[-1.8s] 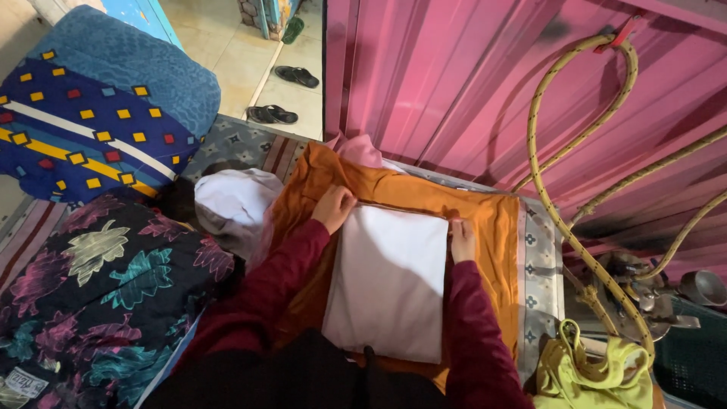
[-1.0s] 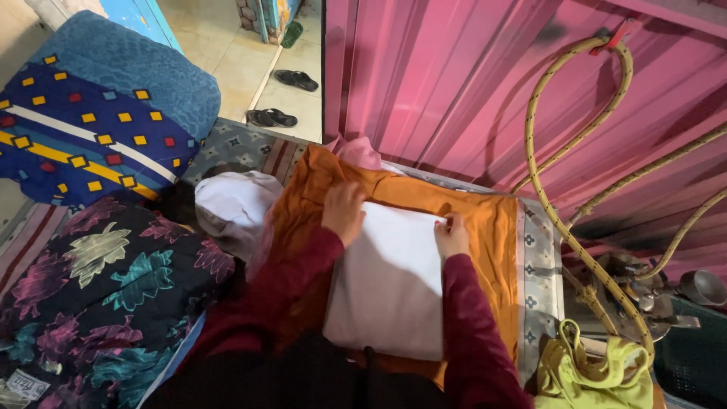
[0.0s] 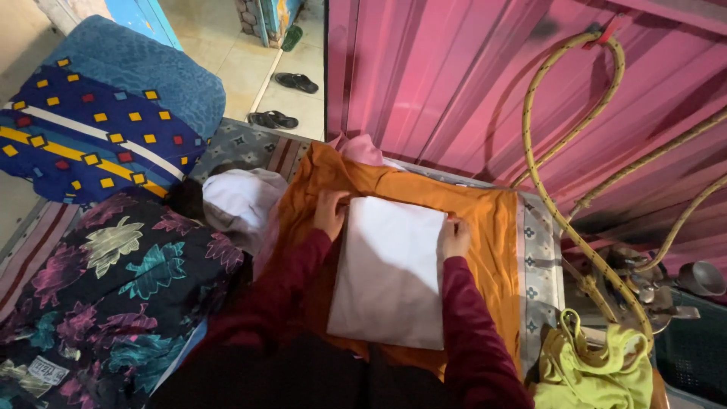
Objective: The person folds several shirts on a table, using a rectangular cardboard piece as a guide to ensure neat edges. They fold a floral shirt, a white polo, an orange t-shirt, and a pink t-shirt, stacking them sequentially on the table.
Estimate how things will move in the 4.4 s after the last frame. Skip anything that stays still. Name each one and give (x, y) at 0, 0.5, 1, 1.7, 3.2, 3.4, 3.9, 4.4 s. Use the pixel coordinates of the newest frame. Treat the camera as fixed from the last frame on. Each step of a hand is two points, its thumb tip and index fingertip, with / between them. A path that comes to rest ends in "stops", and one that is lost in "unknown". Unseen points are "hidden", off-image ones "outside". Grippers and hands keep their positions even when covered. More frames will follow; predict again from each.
white polo shirt: (390, 270) (397, 274) (389, 278) (387, 273) (379, 234) (370, 240) (370, 228) (121, 240)
rectangular cardboard piece: hidden hidden hidden hidden (318, 280) (398, 310) (380, 297) (93, 359)
left hand: (341, 205)/(344, 193) (361, 206)/(365, 199) (356, 209)/(359, 205) (355, 199)/(345, 196) (352, 283)/(355, 283) (352, 281)/(349, 278) (324, 273)/(309, 252) outside
right hand: (451, 219)/(452, 219) (455, 218)/(457, 222) (443, 225)/(444, 226) (441, 216)/(447, 215) (373, 298)/(366, 291) (395, 212)/(397, 196) (383, 201)/(389, 184) (168, 200)/(172, 189)

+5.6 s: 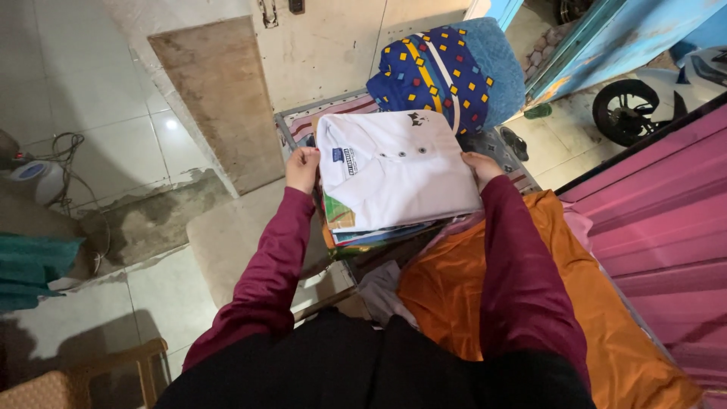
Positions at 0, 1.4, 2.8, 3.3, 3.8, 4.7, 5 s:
orange t-shirt: (468, 295) (468, 295) (468, 295) (468, 295) (468, 295) (612, 341) (642, 344)
rectangular cardboard piece: (337, 212) (227, 228) (502, 277) (500, 271) (501, 271) (507, 279) (522, 273)
left hand: (317, 151)/(317, 151) (206, 162)/(224, 159) (438, 247)/(432, 242) (445, 245)/(434, 241) (440, 246)/(435, 242) (417, 287)/(406, 282) (475, 237)/(482, 247)
right hand: (462, 152)/(455, 152) (453, 149)/(452, 133) (533, 244)/(532, 243) (530, 245)/(533, 243) (529, 244)/(532, 242) (500, 292)/(516, 260) (497, 295)/(510, 261)

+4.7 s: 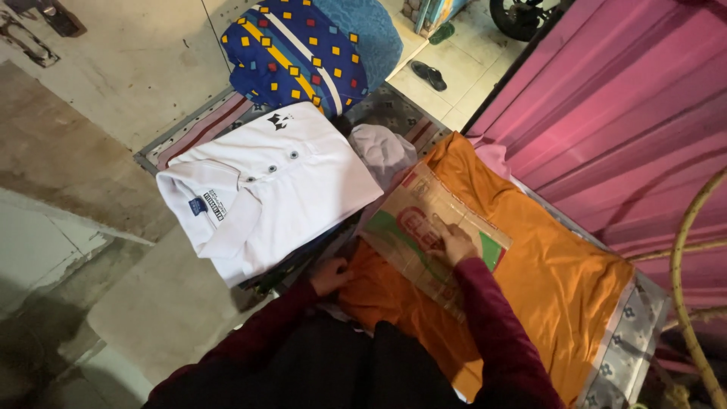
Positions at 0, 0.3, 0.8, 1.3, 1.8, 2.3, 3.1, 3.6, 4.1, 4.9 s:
orange t-shirt: (511, 278) (523, 274) (518, 266) (513, 271) (508, 287) (500, 282) (493, 280) (494, 278) (491, 279) (486, 276)
rectangular cardboard piece: (432, 233) (444, 222) (444, 220) (466, 220) stops
left hand: (353, 273)/(343, 270) (385, 206)/(396, 212) (417, 223)/(417, 211) (414, 252)/(422, 231) (416, 240)/(422, 217) (415, 243)/(424, 219) (442, 253)/(448, 241) stops
right hand: (429, 248)/(433, 211) (429, 251)/(430, 214) (446, 246)/(431, 214) (441, 228)/(443, 216) (470, 344)/(483, 323) outside/(564, 407) (573, 390)/(599, 396) (573, 407)/outside outside (610, 377)/(609, 374)

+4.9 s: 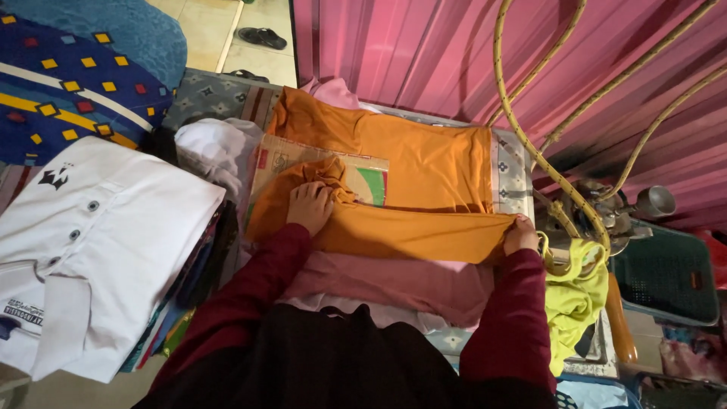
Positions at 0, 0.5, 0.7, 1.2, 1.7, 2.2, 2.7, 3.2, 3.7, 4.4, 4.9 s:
orange t-shirt: (395, 195) (394, 192) (396, 190) (396, 192) (401, 180) (396, 175) (394, 171) (393, 170) (390, 170) (383, 178) (401, 187)
left hand: (331, 202)/(329, 189) (331, 199)/(329, 187) (333, 200)/(330, 186) (334, 200)/(330, 187) (315, 218)/(308, 198) (314, 215)/(308, 196) (312, 214)/(307, 193) (314, 214)/(306, 190) (311, 213)/(306, 187) (321, 187)/(324, 163) (316, 160)/(318, 137)
right hand: (518, 214)/(517, 212) (504, 206)/(508, 199) (465, 241)/(478, 230) (498, 247)/(509, 249) (351, 176)/(357, 173) (331, 150)/(339, 153) (330, 133)/(332, 131) (363, 153)/(366, 149) (311, 133)/(315, 127) (364, 93)/(363, 96) (367, 213)/(362, 215)

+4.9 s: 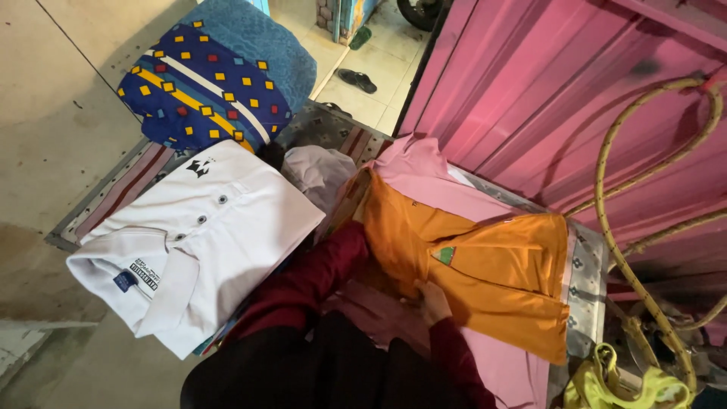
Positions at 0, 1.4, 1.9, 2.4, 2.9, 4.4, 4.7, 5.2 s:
orange t-shirt: (460, 264) (461, 263) (460, 265) (446, 255) (438, 258) (435, 255) (438, 256) (426, 237)
left hand: (387, 212)/(395, 192) (360, 239)/(361, 238) (356, 241)/(346, 238) (415, 258)/(423, 233) (418, 250)/(422, 237) (415, 246)/(422, 238) (425, 249)/(435, 234) (529, 290)/(538, 288)
right hand: (418, 277)/(412, 277) (423, 263)/(420, 262) (422, 270)/(426, 274) (432, 252)/(441, 237) (549, 253)/(549, 236) (563, 263)/(569, 269) (576, 302)/(582, 307) (528, 349)/(518, 332)

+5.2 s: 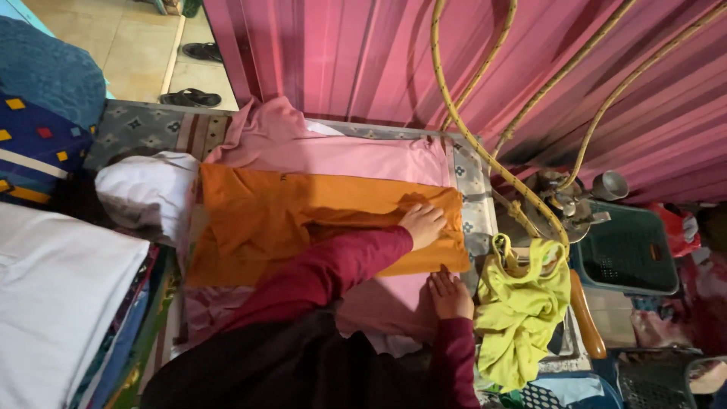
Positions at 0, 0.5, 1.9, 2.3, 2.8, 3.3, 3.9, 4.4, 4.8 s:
orange t-shirt: (329, 222) (308, 229) (274, 246) (289, 241) (300, 227) (159, 311) (6, 350) (41, 331) (36, 336)
rectangular cardboard piece: (198, 222) (198, 222) hidden hidden (291, 219) (127, 303) (78, 271) (53, 255) (41, 247)
left hand: (437, 228)/(442, 223) (439, 204)/(436, 205) (218, 278)/(204, 277) (256, 269)/(239, 257) (223, 267)/(211, 256) outside outside outside outside
right hand: (460, 278)/(447, 267) (413, 246)/(408, 237) (303, 203)/(310, 191) (251, 209)/(258, 219) (332, 213)/(324, 199) (246, 215)/(211, 174) (59, 259)/(25, 244) (74, 219)/(71, 216) (71, 226)/(74, 227)

